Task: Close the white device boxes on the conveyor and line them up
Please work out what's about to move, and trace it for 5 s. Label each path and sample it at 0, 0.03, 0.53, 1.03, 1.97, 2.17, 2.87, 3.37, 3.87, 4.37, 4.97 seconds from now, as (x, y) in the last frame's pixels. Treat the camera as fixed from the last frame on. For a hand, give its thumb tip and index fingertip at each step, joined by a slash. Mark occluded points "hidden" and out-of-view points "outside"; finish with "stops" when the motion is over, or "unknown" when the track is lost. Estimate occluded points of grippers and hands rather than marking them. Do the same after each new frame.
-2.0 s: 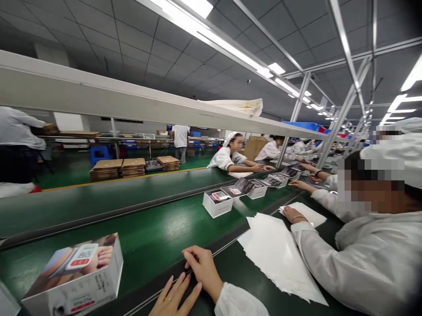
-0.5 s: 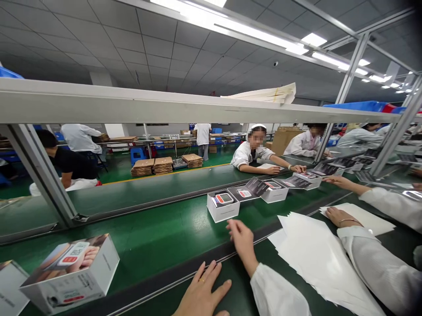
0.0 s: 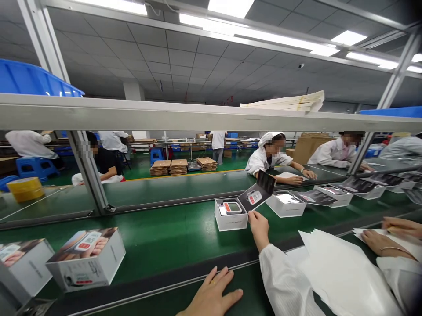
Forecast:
white device box: (232, 215) (231, 215) (222, 227) (216, 229) (181, 245) (178, 245) (113, 255) stops
white device box: (286, 205) (286, 205) (286, 205) (286, 205) (264, 210) (261, 210) (239, 222) (223, 224) (222, 230) (204, 237) (157, 244)
left hand: outside/(243, 291) outside/(242, 289) (213, 225)/(221, 210) (201, 246)/(211, 215) (182, 243)/(188, 214) (173, 244)/(181, 215) (213, 248)/(216, 228) (210, 238)/(215, 217) (211, 243)/(222, 215) (202, 244)/(214, 215) (234, 307)/(244, 283)

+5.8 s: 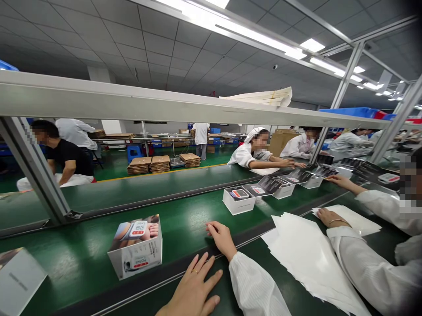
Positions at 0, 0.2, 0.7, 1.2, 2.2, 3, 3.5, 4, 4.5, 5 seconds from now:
white device box: (239, 199) (239, 199) (239, 199) (214, 207) (183, 232) (154, 252) (108, 269) stops
white device box: (281, 187) (281, 187) (281, 187) (281, 187) (281, 187) (281, 187) (245, 202) (232, 207) (220, 215) (220, 223)
left hand: (215, 298)/(226, 272) (217, 298)/(226, 272) (217, 300)/(226, 272) (220, 288)/(226, 271) (198, 236)/(208, 205) (175, 248)/(184, 212) (213, 301)/(223, 268) (215, 266)/(226, 249) (205, 232)/(205, 208) (204, 233)/(212, 201)
right hand: (208, 223)/(205, 226) (209, 223)/(205, 225) (231, 212)/(229, 210) (237, 203)/(234, 200) (213, 210)/(208, 210) (208, 224)/(205, 223) unknown

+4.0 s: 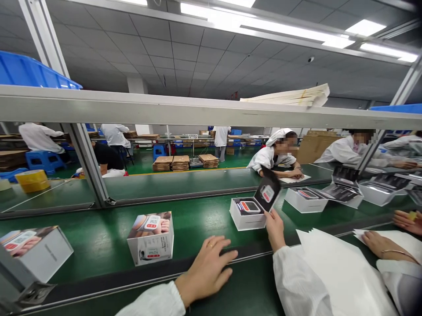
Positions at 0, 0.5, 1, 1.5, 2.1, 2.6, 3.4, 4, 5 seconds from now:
white device box: (248, 213) (233, 218) (224, 225) (201, 229) (51, 252) stops
white device box: (306, 199) (306, 199) (306, 199) (306, 199) (306, 199) (306, 199) (306, 199) (250, 206) (225, 209)
left hand: (227, 271)/(239, 256) (219, 235)/(220, 210) (218, 236)/(227, 204) (200, 237)/(206, 207) (227, 298)/(239, 269) (235, 314)/(244, 282) outside/(246, 282) outside/(246, 280) (237, 287)/(239, 267)
right hand: (265, 211)/(265, 206) (244, 217)/(241, 212) (234, 214)/(228, 212) (233, 219)/(227, 221) (233, 219)/(227, 222) (231, 221)/(226, 224) (230, 225)/(226, 226) (252, 223)/(253, 208) (246, 212)/(243, 216)

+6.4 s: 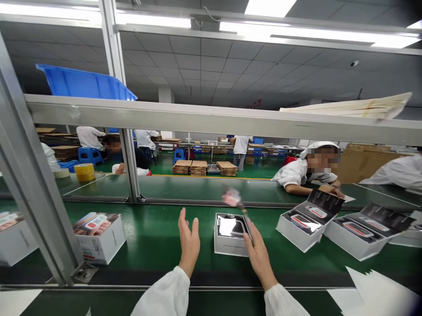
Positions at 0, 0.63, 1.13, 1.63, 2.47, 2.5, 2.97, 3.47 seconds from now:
white device box: (231, 234) (233, 239) (195, 234) (184, 235) (156, 236) stops
white device box: (300, 229) (300, 229) (300, 229) (300, 229) (245, 229) (243, 230) (214, 232) (212, 249)
left hand: (194, 218)/(185, 207) (225, 259)/(232, 227) (196, 237)/(201, 218) (181, 240)/(190, 220) (204, 227)/(205, 205) (206, 226)/(207, 204) (229, 256)/(219, 222) (220, 255)/(228, 226)
right hand: (246, 233)/(247, 221) (251, 227)/(245, 223) (233, 237)/(230, 235) (233, 240)/(230, 239) (266, 224)/(263, 221) (264, 227)/(261, 221) unknown

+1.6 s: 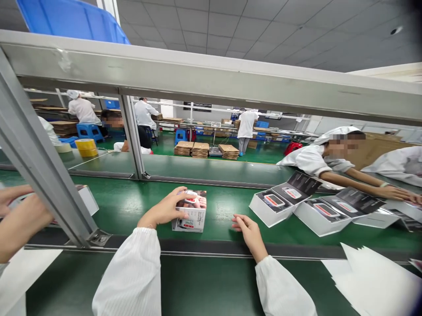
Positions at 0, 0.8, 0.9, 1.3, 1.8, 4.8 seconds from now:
white device box: (190, 211) (162, 210) stops
white device box: (272, 206) (250, 207) (250, 208) (227, 207) (226, 223) (90, 219)
left hand: (188, 214)/(196, 198) (211, 204)/(212, 184) (214, 203)/(215, 183) (232, 230)/(223, 200) (225, 229)/(234, 204) (189, 225)/(198, 191)
right hand: (237, 216)/(233, 216) (270, 204)/(266, 201) (268, 207)/(264, 202) unknown

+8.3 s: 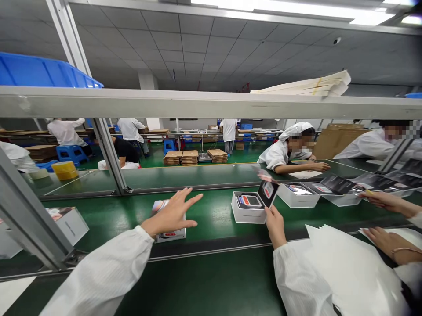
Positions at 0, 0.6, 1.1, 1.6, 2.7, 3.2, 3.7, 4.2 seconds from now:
white device box: (249, 207) (234, 210) (213, 218) (195, 223) (159, 221) stops
white device box: (298, 194) (298, 194) (298, 194) (298, 194) hidden (233, 216) (227, 214) (222, 219)
left hand: (194, 224)/(201, 196) (225, 227)/(224, 203) (214, 224)/(222, 197) (199, 227)/(205, 199) (211, 244)/(219, 225) (226, 221)/(234, 200) (214, 227)/(219, 202) (227, 226)/(230, 198)
right hand: (265, 207)/(264, 204) (247, 212)/(246, 205) (228, 213)/(227, 208) (231, 217)/(228, 216) unknown

